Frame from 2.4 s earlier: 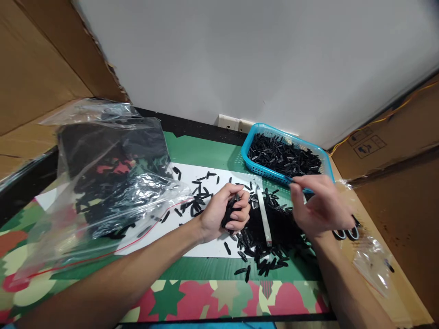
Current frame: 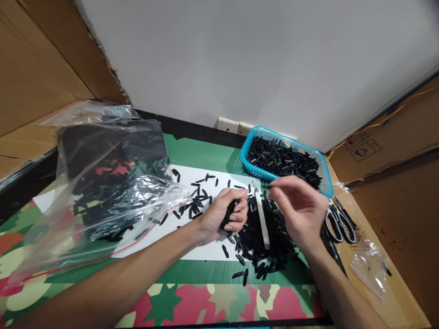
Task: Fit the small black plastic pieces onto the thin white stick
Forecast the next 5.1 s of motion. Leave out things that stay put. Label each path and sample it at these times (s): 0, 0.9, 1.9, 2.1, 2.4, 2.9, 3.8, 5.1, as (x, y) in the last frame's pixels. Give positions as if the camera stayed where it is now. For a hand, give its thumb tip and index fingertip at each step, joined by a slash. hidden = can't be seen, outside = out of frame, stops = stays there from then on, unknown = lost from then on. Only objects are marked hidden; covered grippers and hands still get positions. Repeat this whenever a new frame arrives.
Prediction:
left hand: (249, 190)/(235, 210) (245, 179)/(243, 221) (248, 194)/(237, 210) (246, 192)/(237, 208) (246, 193)/(236, 209) (246, 192)/(235, 209) (248, 193)/(236, 209) (246, 184)/(237, 206)
right hand: (276, 189)/(274, 187) (248, 206)/(240, 207) (253, 198)/(252, 197) (254, 196)/(253, 195) (253, 197)/(253, 196) (252, 195)/(251, 198) (258, 199)/(252, 202) (249, 212)/(245, 205)

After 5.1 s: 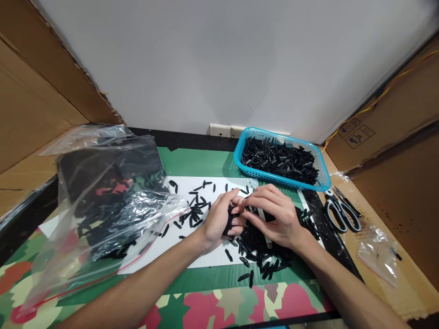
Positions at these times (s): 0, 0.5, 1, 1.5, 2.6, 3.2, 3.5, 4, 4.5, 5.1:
left hand: (241, 187)/(235, 210) (243, 189)/(236, 207) (245, 193)/(235, 212) (242, 193)/(235, 210) (242, 195)/(239, 210) (243, 195)/(237, 210) (242, 195)/(237, 210) (239, 198)/(235, 214) (240, 189)/(240, 206) (244, 195)/(242, 205)
right hand: (247, 214)/(241, 208) (239, 222)/(238, 221) (248, 199)/(251, 198) (251, 194)/(248, 196) (248, 198)/(248, 199) (249, 197)/(247, 199) (250, 197)/(247, 198) (275, 172)/(269, 166) (236, 218)/(229, 213) (247, 203)/(243, 201)

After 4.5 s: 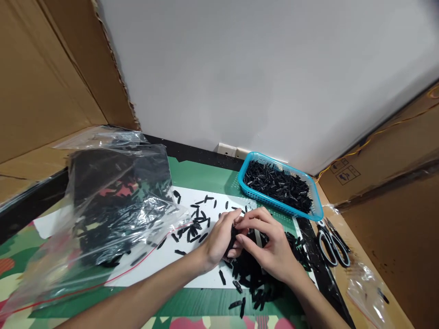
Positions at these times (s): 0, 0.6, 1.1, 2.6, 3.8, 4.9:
left hand: (245, 207)/(242, 224) (248, 214)/(244, 224) (248, 216)/(243, 230) (250, 216)/(243, 229) (245, 205)/(247, 227) (247, 216)/(244, 230)
right hand: (239, 235)/(234, 229) (251, 222)/(248, 219) (255, 218)/(254, 215) (255, 218)/(253, 219) (246, 224)/(244, 228) (256, 218)/(254, 221)

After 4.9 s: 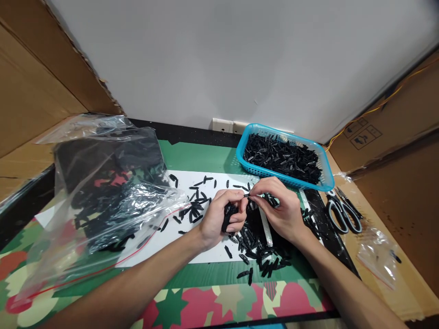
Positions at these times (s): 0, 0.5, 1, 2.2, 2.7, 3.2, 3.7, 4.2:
left hand: (244, 194)/(242, 209) (243, 191)/(239, 211) (243, 191)/(238, 209) (243, 191)/(238, 213) (242, 188)/(239, 210) (244, 185)/(244, 203) (246, 184)/(252, 210) (245, 184)/(247, 203)
right hand: (254, 195)/(252, 199) (254, 196)/(251, 198) (253, 196)/(251, 198) (254, 197)/(251, 199) (274, 175)/(270, 163) (240, 208)/(234, 207) (239, 210)/(235, 210) (249, 200)/(248, 200)

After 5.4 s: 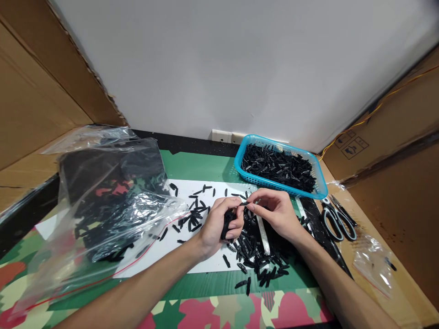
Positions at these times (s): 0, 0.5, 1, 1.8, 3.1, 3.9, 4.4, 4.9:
left hand: (242, 201)/(238, 214) (241, 201)/(241, 217) (242, 194)/(244, 210) (249, 198)/(247, 211) (244, 197)/(243, 207) (242, 193)/(243, 204) (242, 192)/(243, 206) (246, 196)/(246, 211)
right hand: (247, 206)/(247, 204) (265, 194)/(262, 193) (244, 212)/(234, 211) (252, 200)/(250, 205) (258, 201)/(255, 203) (240, 221)/(235, 219) (239, 221)/(240, 224) (253, 197)/(253, 202)

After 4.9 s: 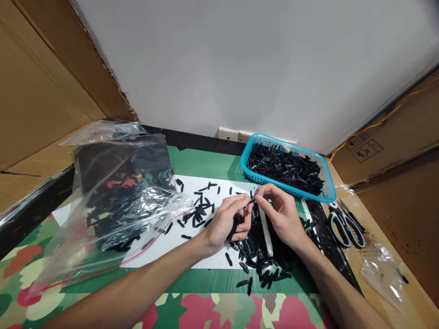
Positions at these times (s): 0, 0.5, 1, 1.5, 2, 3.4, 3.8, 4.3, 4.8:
left hand: (250, 195)/(250, 209) (251, 193)/(248, 215) (251, 192)/(248, 214) (243, 188)/(248, 201) (236, 185)/(248, 200) (248, 193)/(245, 209) (247, 193)/(244, 210) (244, 192)/(248, 207) (241, 188)/(248, 194)
right hand: (258, 196)/(258, 201) (257, 198)/(255, 205) (262, 201)/(259, 203) (242, 221)/(237, 216) (233, 229)/(231, 226) (255, 198)/(254, 201) (255, 200)/(253, 202) (261, 188)/(261, 182) (242, 219)/(243, 220)

